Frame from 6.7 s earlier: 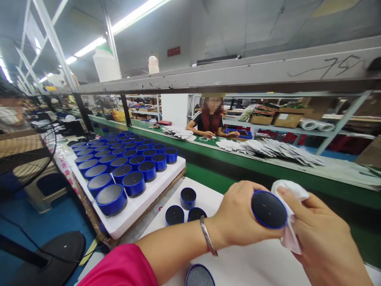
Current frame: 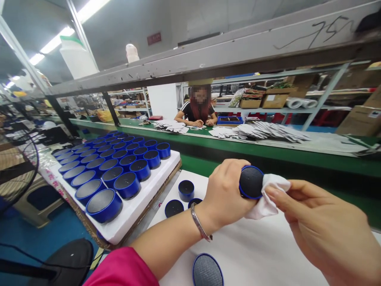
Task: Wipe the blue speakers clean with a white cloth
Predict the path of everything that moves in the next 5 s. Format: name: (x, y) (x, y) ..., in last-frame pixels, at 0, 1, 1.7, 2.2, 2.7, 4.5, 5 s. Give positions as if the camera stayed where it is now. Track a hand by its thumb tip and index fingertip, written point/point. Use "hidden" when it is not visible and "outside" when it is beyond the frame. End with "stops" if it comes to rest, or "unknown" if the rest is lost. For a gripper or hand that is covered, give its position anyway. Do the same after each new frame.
blue round speaker: (251, 183) (260, 189) (256, 186) (248, 179) (255, 185) (251, 186) (253, 187)
white cloth: (268, 196) hidden (277, 195) (268, 194) (274, 193) (276, 207) (280, 205)
left hand: (259, 186)/(252, 170) (264, 197)/(252, 173) (263, 196)/(248, 171) (260, 193)/(247, 172) (268, 201)/(252, 176) (265, 204)/(255, 177) (274, 209)/(253, 178)

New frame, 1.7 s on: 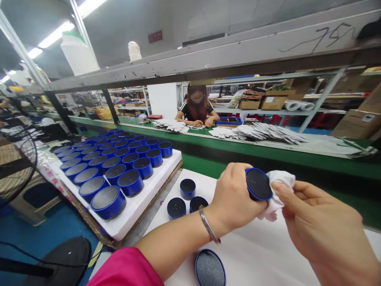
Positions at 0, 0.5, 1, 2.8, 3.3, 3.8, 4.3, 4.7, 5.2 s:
blue round speaker: (258, 184) (249, 178) (257, 183) (253, 184) (255, 186) (255, 186) (258, 189) (259, 185) (264, 195)
white cloth: (278, 193) (269, 192) (275, 191) (276, 205) (281, 203) (278, 203) (281, 197) (286, 202) (286, 199)
left hand: (264, 194)/(250, 170) (262, 191)/(249, 171) (269, 199)/(254, 175) (267, 201)/(257, 176) (275, 207)/(255, 177) (274, 203)/(256, 179) (278, 210)/(258, 180) (274, 205)/(258, 176) (283, 215)/(261, 184)
right hand: (262, 183)/(273, 187) (262, 182)/(269, 187) (269, 180)/(272, 185) (261, 195)/(273, 187) (261, 191)/(276, 185) (259, 188)/(276, 185) (257, 188)/(273, 184) (267, 189)/(279, 185) (261, 184)/(278, 184)

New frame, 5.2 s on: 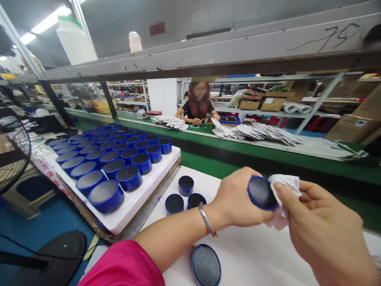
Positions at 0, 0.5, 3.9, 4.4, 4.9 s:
blue round speaker: (262, 193) (250, 178) (246, 177) (274, 201) (254, 182)
white cloth: (283, 197) (269, 197) hidden (283, 178) hidden
left hand: (279, 212)/(259, 183) (266, 195)/(248, 172) (260, 195)/(248, 175) (282, 222)/(271, 188) (272, 198)/(257, 169)
right hand: (260, 183)/(275, 183) (259, 181)/(265, 187) unknown

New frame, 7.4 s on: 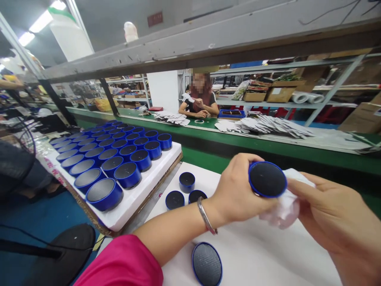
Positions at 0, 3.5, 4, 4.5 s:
blue round speaker: (267, 180) (252, 179) (259, 189) (263, 190)
white cloth: (289, 200) (275, 198) (281, 195) (290, 195)
left hand: (281, 196)/(258, 164) (261, 194)/(252, 170) (271, 208)/(257, 181) (278, 222)/(265, 173)
right hand: (269, 183)/(279, 185) (260, 178)/(266, 187) (263, 175)/(268, 179) (275, 171)/(280, 175)

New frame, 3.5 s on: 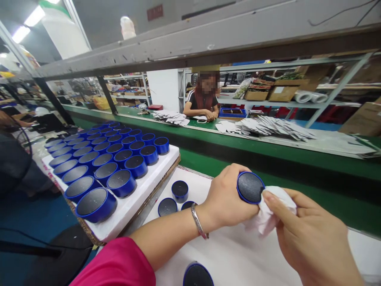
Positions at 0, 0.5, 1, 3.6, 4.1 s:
blue round speaker: (251, 188) (257, 199) (262, 202) (267, 200) (265, 194)
white cloth: (273, 209) (280, 206) (290, 208) (304, 212) (297, 208)
left hand: (259, 204)/(251, 179) (269, 220)/(256, 190) (276, 237)/(264, 183) (279, 223)/(274, 192) (279, 206)/(264, 176)
right hand: (259, 189)/(264, 195) (262, 185)/(268, 187) (275, 183)/(280, 184) (290, 182)/(295, 184) (283, 199)/(281, 195)

